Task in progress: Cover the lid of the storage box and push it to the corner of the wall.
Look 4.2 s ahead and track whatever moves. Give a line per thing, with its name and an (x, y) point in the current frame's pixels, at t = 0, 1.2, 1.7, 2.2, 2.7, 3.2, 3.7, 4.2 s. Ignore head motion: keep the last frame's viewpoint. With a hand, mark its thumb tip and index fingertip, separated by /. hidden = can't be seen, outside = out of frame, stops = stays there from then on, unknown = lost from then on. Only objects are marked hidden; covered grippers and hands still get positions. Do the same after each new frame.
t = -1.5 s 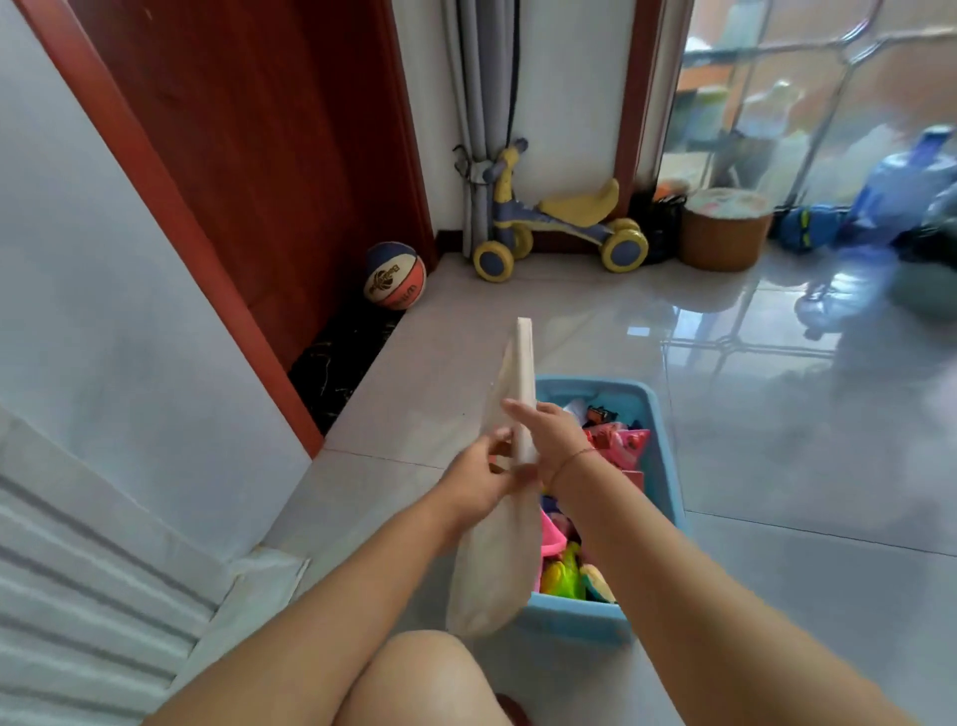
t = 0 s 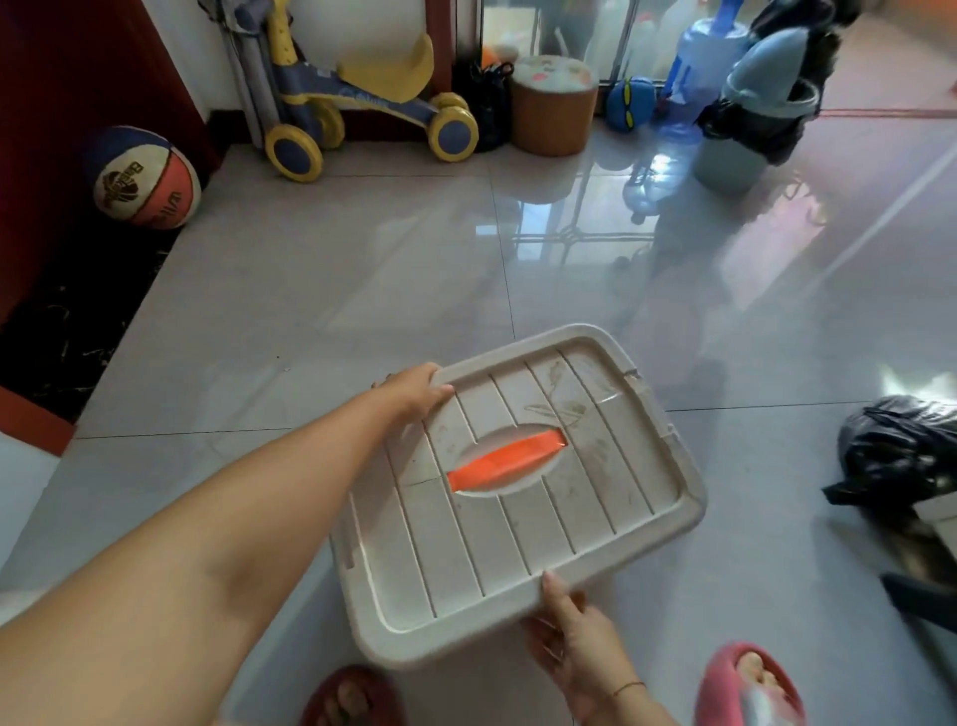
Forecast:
white lid with orange handle: (511, 479) (526, 488) (523, 490) (515, 508) (356, 484) (79, 656) outside outside
blue storage box of toys: hidden (540, 514) (538, 517) (519, 538) (354, 513) (45, 713) outside outside
left hand: (453, 384)/(444, 378) (365, 473)/(352, 541) (358, 478)/(336, 524) (363, 460)/(337, 478) (203, 589)/(164, 567) (120, 697)/outside outside outside
right hand: (533, 575)/(528, 590) (644, 427)/(667, 458) (651, 420)/(667, 449) (673, 521)/(692, 518) (495, 419)/(503, 409) (226, 491)/(252, 451) (80, 634)/(75, 531) (24, 667)/(18, 552)

